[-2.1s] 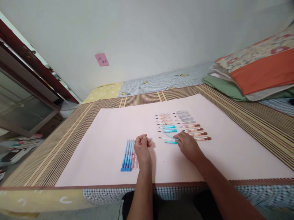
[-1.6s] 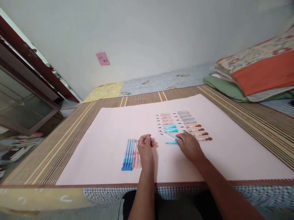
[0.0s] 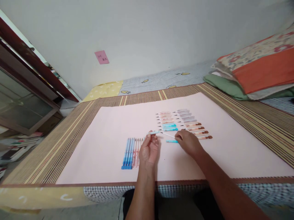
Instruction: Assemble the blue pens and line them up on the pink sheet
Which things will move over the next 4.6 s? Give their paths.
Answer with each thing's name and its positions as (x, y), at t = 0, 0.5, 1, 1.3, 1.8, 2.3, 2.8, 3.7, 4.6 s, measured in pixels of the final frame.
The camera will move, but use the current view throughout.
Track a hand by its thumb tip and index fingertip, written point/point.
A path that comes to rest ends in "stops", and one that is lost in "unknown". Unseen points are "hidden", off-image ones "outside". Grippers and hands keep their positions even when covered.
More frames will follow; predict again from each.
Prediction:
left hand: (150, 134)/(150, 133) (151, 135)/(152, 134) (149, 135)/(150, 135) (149, 135)/(151, 136) (154, 133)/(153, 135) (157, 134)/(156, 133) (159, 134)/(158, 136) (149, 132)/(148, 138) (158, 136)/(157, 134)
right hand: (178, 137)/(178, 141) (177, 137)/(176, 140) (179, 129)/(179, 129) (180, 128)/(179, 129) (178, 130)/(177, 131) (175, 132)/(172, 132) (175, 132)/(172, 138) (177, 133)/(176, 135) (182, 129)/(181, 134)

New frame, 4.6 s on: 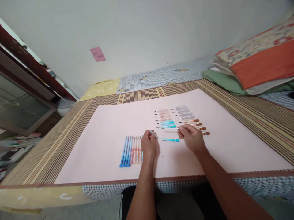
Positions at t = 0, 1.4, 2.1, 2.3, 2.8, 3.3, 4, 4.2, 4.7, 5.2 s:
light blue pen front barrel: (154, 134) (157, 137) (158, 139) stops
white pen refill: (171, 128) (167, 129) (167, 133) (168, 132) (168, 133) (170, 133) (171, 133) (170, 133) stops
left hand: (156, 134)/(155, 132) (157, 132)/(154, 136) (158, 134)/(154, 139) (158, 135)/(155, 138) stops
right hand: (180, 126)/(179, 130) (174, 130)/(172, 128) (173, 133)/(172, 132) (174, 132)/(172, 131) (175, 132)/(173, 132) (177, 132)/(175, 132) (177, 132)/(175, 132) (177, 132)/(176, 133) (179, 133)/(177, 133) (175, 133)/(174, 134)

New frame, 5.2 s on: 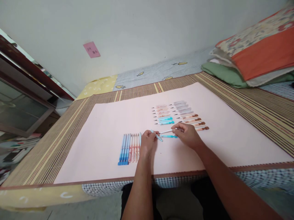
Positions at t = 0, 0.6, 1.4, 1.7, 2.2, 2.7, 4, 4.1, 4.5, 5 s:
light blue pen front barrel: (158, 136) (150, 132) (153, 136) stops
left hand: (157, 132)/(155, 134) (147, 128)/(147, 129) (153, 132)/(151, 135) (154, 132)/(151, 135) (153, 132)/(151, 135) (154, 132)/(151, 135) (152, 133)/(150, 136) stops

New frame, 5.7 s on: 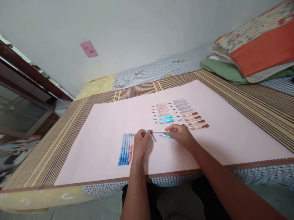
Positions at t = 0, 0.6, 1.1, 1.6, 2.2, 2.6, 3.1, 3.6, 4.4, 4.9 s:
light blue pen front barrel: (152, 136) (151, 131) (141, 128) (143, 128) (150, 129) (151, 128) (148, 127) (141, 127) (145, 123) (144, 123)
white pen refill: (161, 132) (160, 125) (158, 128) (159, 128) (159, 129) (158, 125) (155, 124) (148, 124) (146, 116) (146, 116)
turquoise pen rear barrel: (167, 136) (167, 136) (167, 136) (167, 136) (167, 136) (167, 136) (166, 134) (166, 130) (158, 130) (133, 140)
left hand: (151, 130)/(150, 132) (150, 129)/(150, 129) (136, 129)/(136, 128) (138, 128)/(138, 129) (151, 127)/(149, 130) (148, 130)/(148, 129) (144, 130)/(144, 129) (138, 130)/(138, 129) (144, 128)/(143, 127) unknown
right hand: (165, 132)/(166, 131) (168, 127)/(168, 127) (168, 128)/(167, 127) (168, 128)/(168, 128) (167, 128)/(165, 128) (167, 128)/(166, 122) (165, 134)/(165, 135) (166, 130)/(166, 131) (159, 131)/(160, 129) (142, 140)/(138, 140)

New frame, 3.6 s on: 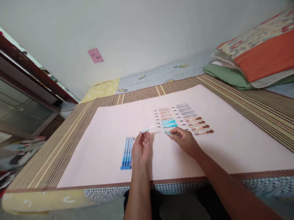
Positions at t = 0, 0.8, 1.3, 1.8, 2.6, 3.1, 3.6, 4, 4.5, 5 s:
white pen refill: (151, 128) (150, 119) (149, 119) (148, 119) (149, 120) (150, 120) stops
turquoise pen rear barrel: (170, 134) (165, 134) (142, 144) stops
left hand: (141, 134)/(141, 133) (147, 132)/(147, 131) unknown
right hand: (169, 135)/(169, 135) (163, 136)/(164, 133) (146, 144)/(142, 144) (152, 139)/(147, 137) (162, 135)/(161, 138) (150, 141)/(149, 142) (149, 144)/(146, 146) (149, 144)/(145, 144) (151, 147)/(143, 143) (148, 146)/(143, 143)

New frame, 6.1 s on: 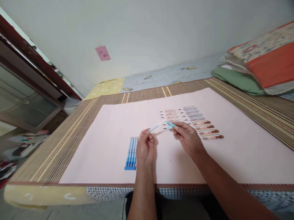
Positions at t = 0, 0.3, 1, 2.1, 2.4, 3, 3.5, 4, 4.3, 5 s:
white pen refill: (160, 124) (162, 125) (162, 131) hidden hidden hidden hidden hidden hidden hidden
turquoise pen rear barrel: (172, 125) (173, 125) (174, 130) (171, 134) (169, 132) (169, 132) (167, 132) stops
right hand: (174, 127)/(172, 124) (175, 127)/(173, 124) (174, 131)/(170, 129) (168, 138)/(166, 131) (172, 134)/(170, 131) (173, 131)/(176, 138) (173, 130)/(176, 138) (173, 130)/(176, 139) (171, 131)/(173, 139) (171, 131)/(172, 139)

